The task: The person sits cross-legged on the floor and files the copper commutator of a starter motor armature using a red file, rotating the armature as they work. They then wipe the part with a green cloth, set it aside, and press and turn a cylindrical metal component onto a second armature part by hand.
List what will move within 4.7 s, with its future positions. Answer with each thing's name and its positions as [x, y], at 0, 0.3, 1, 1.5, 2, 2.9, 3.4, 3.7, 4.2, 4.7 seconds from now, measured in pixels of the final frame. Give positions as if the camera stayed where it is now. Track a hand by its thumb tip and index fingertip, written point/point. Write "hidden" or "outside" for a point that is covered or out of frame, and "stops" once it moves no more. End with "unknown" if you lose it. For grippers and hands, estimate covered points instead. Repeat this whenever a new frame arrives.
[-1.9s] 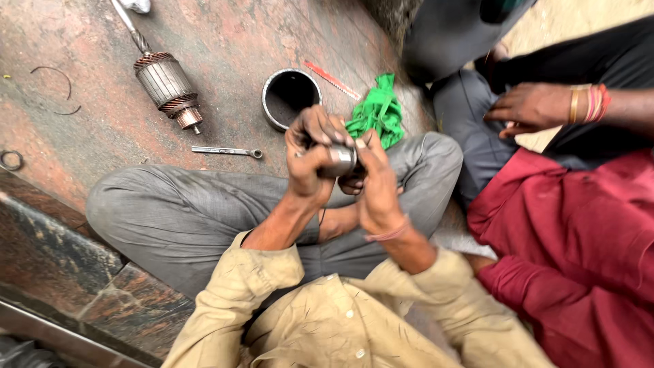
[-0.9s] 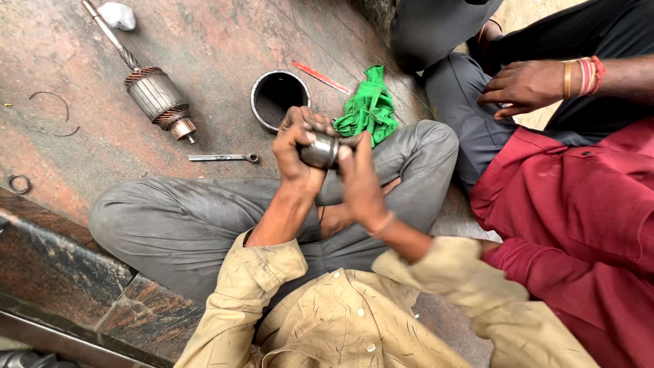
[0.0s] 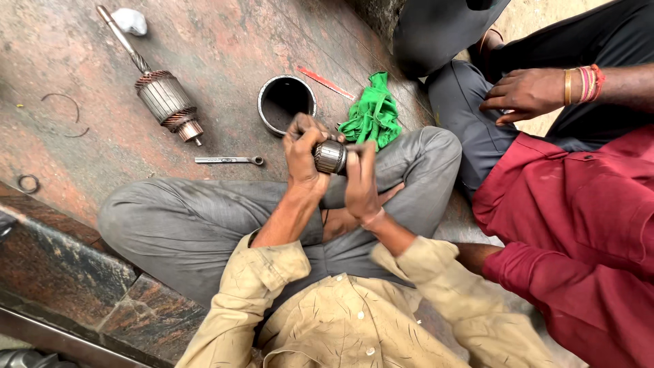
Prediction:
small steel and copper armature: [330, 156] [327, 160] [332, 167] [332, 165] [330, 168] [339, 167] [331, 164] [326, 166] [327, 164] [330, 162]
left hand: [322, 133]/[310, 137] [321, 135]/[315, 138] [327, 142]/[317, 146] [325, 138]/[316, 144] [324, 143]/[319, 146] [335, 146]/[324, 146] [322, 138]/[309, 146] [319, 139]/[312, 143] [320, 137]/[314, 141] [323, 134]/[311, 137]
right hand: [349, 159]/[348, 147] [347, 169]/[354, 156] [355, 169]/[359, 163] [356, 171]/[366, 160] [350, 174]/[355, 162] [359, 165]/[352, 164] [354, 161]/[355, 156] [342, 174]/[347, 161] [343, 178]/[347, 164] [351, 166]/[347, 165]

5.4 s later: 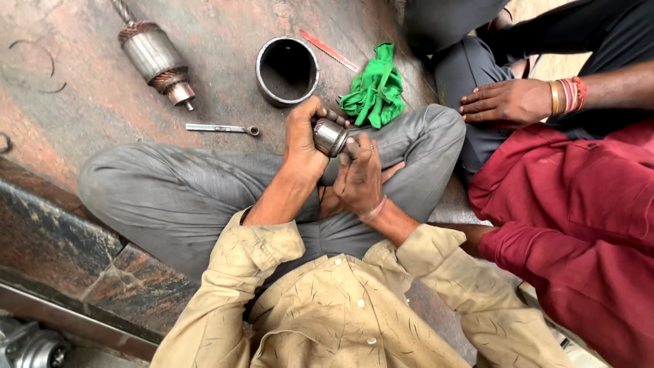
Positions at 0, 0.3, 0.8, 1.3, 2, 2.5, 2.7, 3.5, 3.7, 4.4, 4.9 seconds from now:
right hand: [344, 154]/[355, 139] [354, 148]/[357, 140] [357, 143]/[366, 134] [347, 151]/[357, 137] [350, 151]/[358, 139] [348, 151]/[359, 137] [354, 144]/[358, 133] [351, 145]/[358, 135] [350, 138]/[357, 127] [350, 130]/[348, 135] [354, 130]/[350, 132]

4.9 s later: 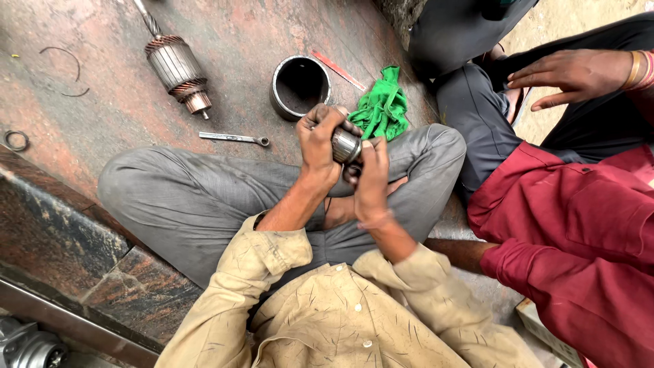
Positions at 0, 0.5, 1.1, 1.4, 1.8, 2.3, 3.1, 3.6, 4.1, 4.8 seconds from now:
small steel and copper armature: [345, 146] [352, 153] [342, 145] [342, 147] [348, 151] [345, 149] [349, 149] [355, 153] [348, 153] [354, 162]
left hand: [343, 110]/[330, 124] [354, 117]/[341, 131] [340, 110]/[340, 117] [343, 112]/[341, 119] [346, 105]/[336, 115] [345, 107]/[331, 109] [344, 106]/[329, 114] [354, 113]/[338, 117] [349, 115]/[335, 119] [372, 122]/[361, 121]
right hand: [365, 143]/[361, 146] [368, 154]/[361, 158] [353, 163]/[365, 153] [355, 161]/[366, 152] [362, 156]/[372, 147] [364, 160]/[372, 147] [372, 153]/[373, 147] [372, 151]/[367, 147] [365, 151]/[364, 154] [372, 160]/[365, 158]

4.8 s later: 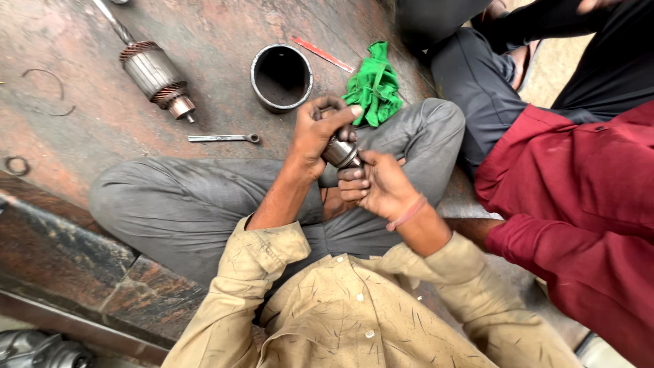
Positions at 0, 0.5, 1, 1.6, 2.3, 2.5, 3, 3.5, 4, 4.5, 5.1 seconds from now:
left hand: [351, 109]/[340, 109] [336, 103]/[323, 107] [338, 105]/[328, 113] [339, 103]/[330, 108] [340, 105]/[327, 108] [336, 105]/[324, 112] [350, 111]/[336, 115] [337, 104]/[323, 113] [335, 106]/[320, 116] [335, 108]/[316, 116] [338, 102]/[320, 111]
right hand: [360, 148]/[354, 146] [359, 147]/[359, 142] [357, 152]/[364, 139] [359, 150]/[366, 138] [370, 144]/[375, 134] [360, 155]/[362, 146] [366, 146]/[362, 152] [363, 154]/[366, 145] [352, 162]/[363, 149] [361, 154]/[363, 147] [362, 148]/[360, 146]

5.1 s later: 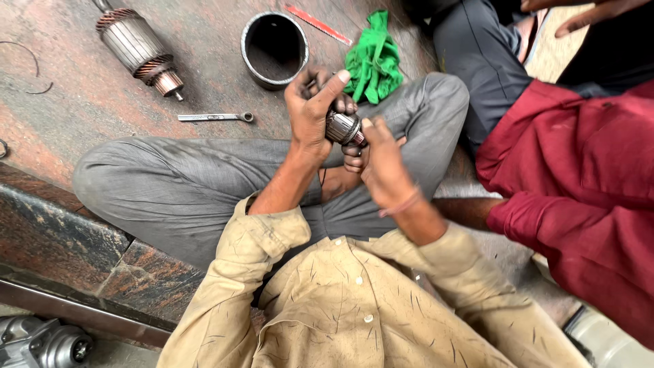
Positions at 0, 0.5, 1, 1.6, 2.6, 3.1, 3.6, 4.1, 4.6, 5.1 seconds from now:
small steel and copper armature: [343, 128] [343, 126] [374, 142] [369, 148] [308, 129] [299, 129] stops
left hand: [341, 76]/[322, 86] [343, 79]/[320, 88] [350, 142]/[321, 93] [23, 248]/outside [294, 87]/[291, 106] [286, 93]/[281, 110] [283, 96]/[280, 109] [285, 98]/[285, 105] stops
right hand: [365, 127]/[362, 124] [363, 124]/[360, 125] [397, 152]/[397, 140] [396, 151]/[394, 145] [326, 132]/[331, 124] [319, 135]/[323, 128] [316, 136]/[320, 127] stops

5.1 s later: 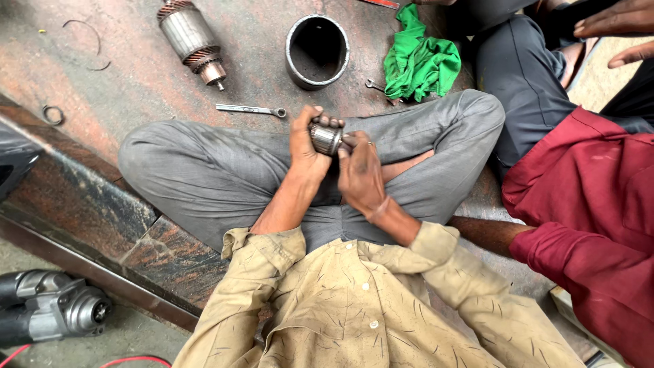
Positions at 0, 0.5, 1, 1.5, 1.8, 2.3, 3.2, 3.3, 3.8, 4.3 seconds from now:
right hand: [345, 148]/[351, 139] [349, 132]/[350, 134] [348, 149]/[353, 139] [346, 150]/[351, 137] [349, 138]/[354, 128] [345, 143]/[350, 131] [347, 142]/[351, 132] [346, 142]/[352, 130] [342, 150]/[344, 137] [349, 140]/[352, 133]

